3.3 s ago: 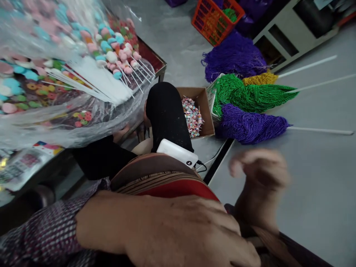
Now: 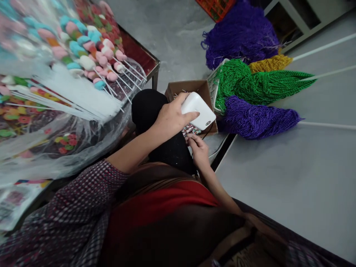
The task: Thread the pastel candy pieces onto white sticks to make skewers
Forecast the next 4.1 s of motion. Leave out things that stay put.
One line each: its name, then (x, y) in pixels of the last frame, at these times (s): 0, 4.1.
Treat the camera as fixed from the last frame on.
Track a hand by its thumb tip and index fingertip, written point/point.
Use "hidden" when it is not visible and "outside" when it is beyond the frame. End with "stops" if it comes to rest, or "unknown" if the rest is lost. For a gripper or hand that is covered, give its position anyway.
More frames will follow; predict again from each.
white power bank: (199, 111) (292, 105)
black charging cable: (196, 152) outside
left hand: (195, 115)/(192, 99) (212, 192)/(213, 192)
right hand: (189, 140)/(187, 138) (244, 110)/(274, 66)

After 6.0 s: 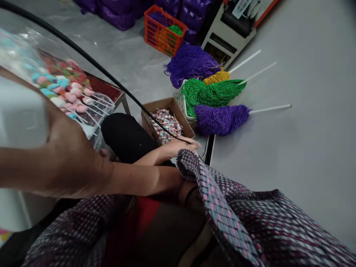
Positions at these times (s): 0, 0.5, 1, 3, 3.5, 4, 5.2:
white power bank: hidden hidden (173, 123) (173, 117) (167, 113) (149, 138) (124, 162)
black charging cable: (111, 78) (174, 76) (206, 79) (167, 153) (162, 159) (162, 107) (160, 136)
left hand: (199, 152)/(202, 150) (181, 119)/(189, 121) (160, 144)/(166, 141) unknown

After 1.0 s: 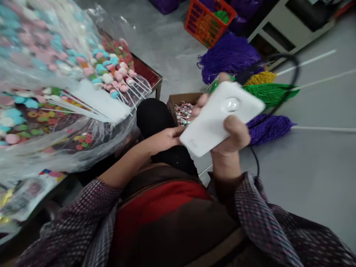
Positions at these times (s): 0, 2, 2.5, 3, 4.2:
white power bank: (221, 117) (207, 112) (202, 106) (181, 127) (149, 144)
black charging cable: (295, 70) (191, 146) (186, 151) (204, 98) (187, 128)
right hand: (220, 125)/(208, 89) (210, 100)/(209, 93) (206, 101)/(203, 90) (181, 125)/(176, 109) (158, 156)/(155, 152)

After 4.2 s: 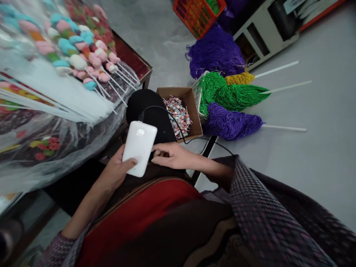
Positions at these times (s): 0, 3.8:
white power bank: (139, 148) (112, 144)
black charging cable: (181, 130) (171, 107)
left hand: (140, 158)/(136, 145) (124, 159)/(114, 138)
right hand: (150, 162)/(147, 156) (251, 159)/(232, 146)

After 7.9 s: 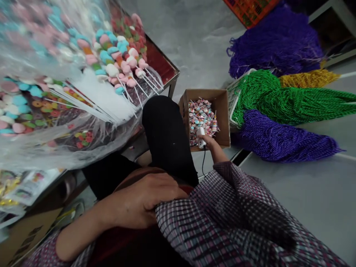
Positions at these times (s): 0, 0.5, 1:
left hand: (178, 213)/(189, 209) (188, 205)/(198, 195) (187, 204)/(194, 202)

